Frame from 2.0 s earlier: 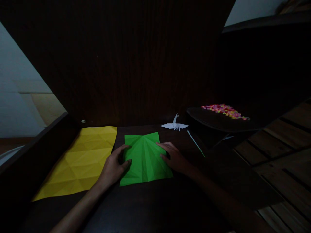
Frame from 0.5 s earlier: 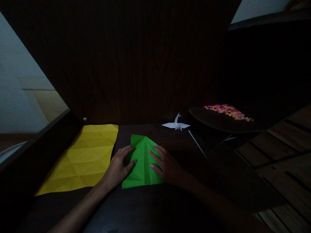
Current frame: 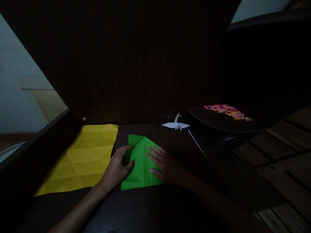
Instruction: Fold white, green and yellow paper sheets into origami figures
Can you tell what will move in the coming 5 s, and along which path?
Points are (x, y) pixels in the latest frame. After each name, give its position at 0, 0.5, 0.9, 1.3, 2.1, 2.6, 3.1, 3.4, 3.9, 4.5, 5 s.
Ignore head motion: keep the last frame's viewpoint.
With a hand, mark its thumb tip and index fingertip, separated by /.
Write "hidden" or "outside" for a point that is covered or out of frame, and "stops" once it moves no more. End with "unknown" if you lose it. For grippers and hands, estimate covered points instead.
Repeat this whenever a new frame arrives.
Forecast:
left hand: (132, 159)/(133, 147) (132, 161)/(128, 138) (132, 167)/(143, 147) (133, 168)/(146, 152) (142, 169)/(145, 155) (141, 169)/(144, 153) (142, 169)/(142, 151) (142, 171)/(143, 155) (142, 172)/(144, 156) stops
right hand: (150, 173)/(146, 154) (150, 174)/(144, 157) (150, 175)/(144, 159) (150, 175)/(144, 158) (145, 163)/(141, 150) (136, 163)/(135, 146) (135, 164)/(135, 146) (137, 161)/(135, 145) (138, 163)/(137, 143) (146, 167)/(146, 144) (153, 176)/(151, 151)

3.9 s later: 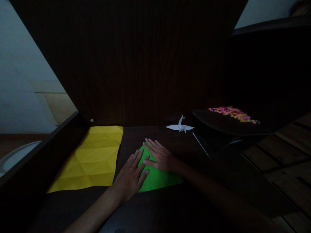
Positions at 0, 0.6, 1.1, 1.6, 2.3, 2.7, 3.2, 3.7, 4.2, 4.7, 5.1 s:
green paper sheet: (151, 170) (151, 168) (152, 170) (153, 172) (158, 171) (159, 171) (159, 170) (159, 171) (159, 172) stops
left hand: (148, 173)/(150, 157) (148, 173)/(150, 157) (149, 174)/(151, 158) (150, 175)/(150, 159) (147, 172)/(151, 163) (150, 175)/(154, 160) (150, 175)/(154, 161) (150, 175)/(154, 161) (150, 175)/(153, 161) (150, 175)/(153, 162) (149, 174)/(151, 161)
right hand: (144, 164)/(143, 144) (152, 168)/(151, 146) (159, 176)/(157, 152) (160, 175)/(153, 154) (152, 160)/(148, 156) (153, 159)/(148, 157) (151, 152)/(146, 148) (150, 152)/(149, 148) (152, 153)/(150, 153) (153, 160)/(148, 154) (152, 163)/(148, 153)

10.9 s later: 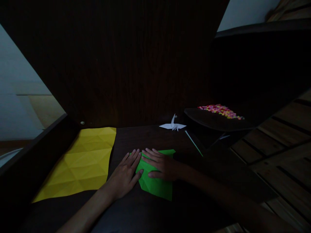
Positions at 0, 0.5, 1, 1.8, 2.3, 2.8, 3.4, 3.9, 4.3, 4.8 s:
green paper sheet: (153, 172) (151, 175) (146, 176) (138, 183) (138, 186) (138, 186) (136, 167) (135, 166) (135, 166) (134, 169)
left hand: (142, 173)/(144, 154) (141, 171)/(145, 156) (136, 165)/(142, 156) (140, 168)/(143, 158) (140, 170)/(146, 161) (142, 175)/(147, 162) (142, 172)/(149, 162) stops
right hand: (149, 178)/(142, 158) (149, 178)/(143, 158) (153, 188)/(146, 162) (156, 221)/(140, 189) (152, 172)/(147, 168) (150, 168)/(148, 167) (154, 163)/(155, 163) (155, 163)/(153, 162) stops

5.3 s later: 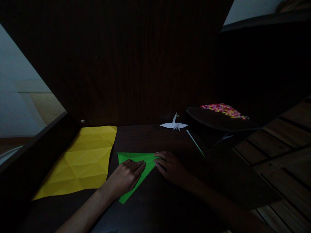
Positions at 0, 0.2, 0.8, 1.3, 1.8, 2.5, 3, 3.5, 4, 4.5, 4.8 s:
left hand: (140, 172)/(147, 165) (140, 172)/(147, 166) (143, 173)/(144, 173) (146, 172)/(150, 157) (146, 173)/(150, 157) (143, 173)/(145, 156) (143, 173)/(146, 156) unknown
right hand: (156, 164)/(153, 163) (157, 164)/(151, 159) (155, 168)/(149, 160) (151, 173)/(148, 159) (147, 178)/(146, 158) (152, 172)/(151, 154) (141, 188)/(143, 159) (141, 189)/(142, 160) (148, 186)/(147, 160) (153, 182)/(151, 157) (152, 175)/(151, 153)

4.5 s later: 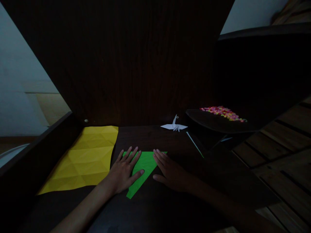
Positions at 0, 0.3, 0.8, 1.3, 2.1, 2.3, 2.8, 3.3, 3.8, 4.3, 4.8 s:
green paper sheet: (139, 168) (141, 167) (146, 167) (145, 169) (145, 168) (144, 174) (140, 183) (134, 183) (133, 181) (135, 175) (136, 173)
left hand: (142, 172)/(143, 153) (143, 175)/(143, 154) (145, 176)/(143, 158) (140, 166)/(142, 160) (140, 166)/(142, 153) (139, 167)/(143, 156) (142, 167)/(141, 154) (143, 169)/(145, 161) (143, 169)/(146, 158) (143, 167)/(147, 157) (142, 166)/(148, 156)
right hand: (154, 179)/(152, 156) (153, 172)/(152, 152) (149, 156)/(148, 142) (144, 156)/(139, 145) (150, 174)/(146, 151) (150, 176)/(145, 156) (150, 175)/(146, 167) (151, 165)/(147, 161) (152, 167)/(152, 166) (154, 167)/(149, 160) (154, 167)/(151, 163)

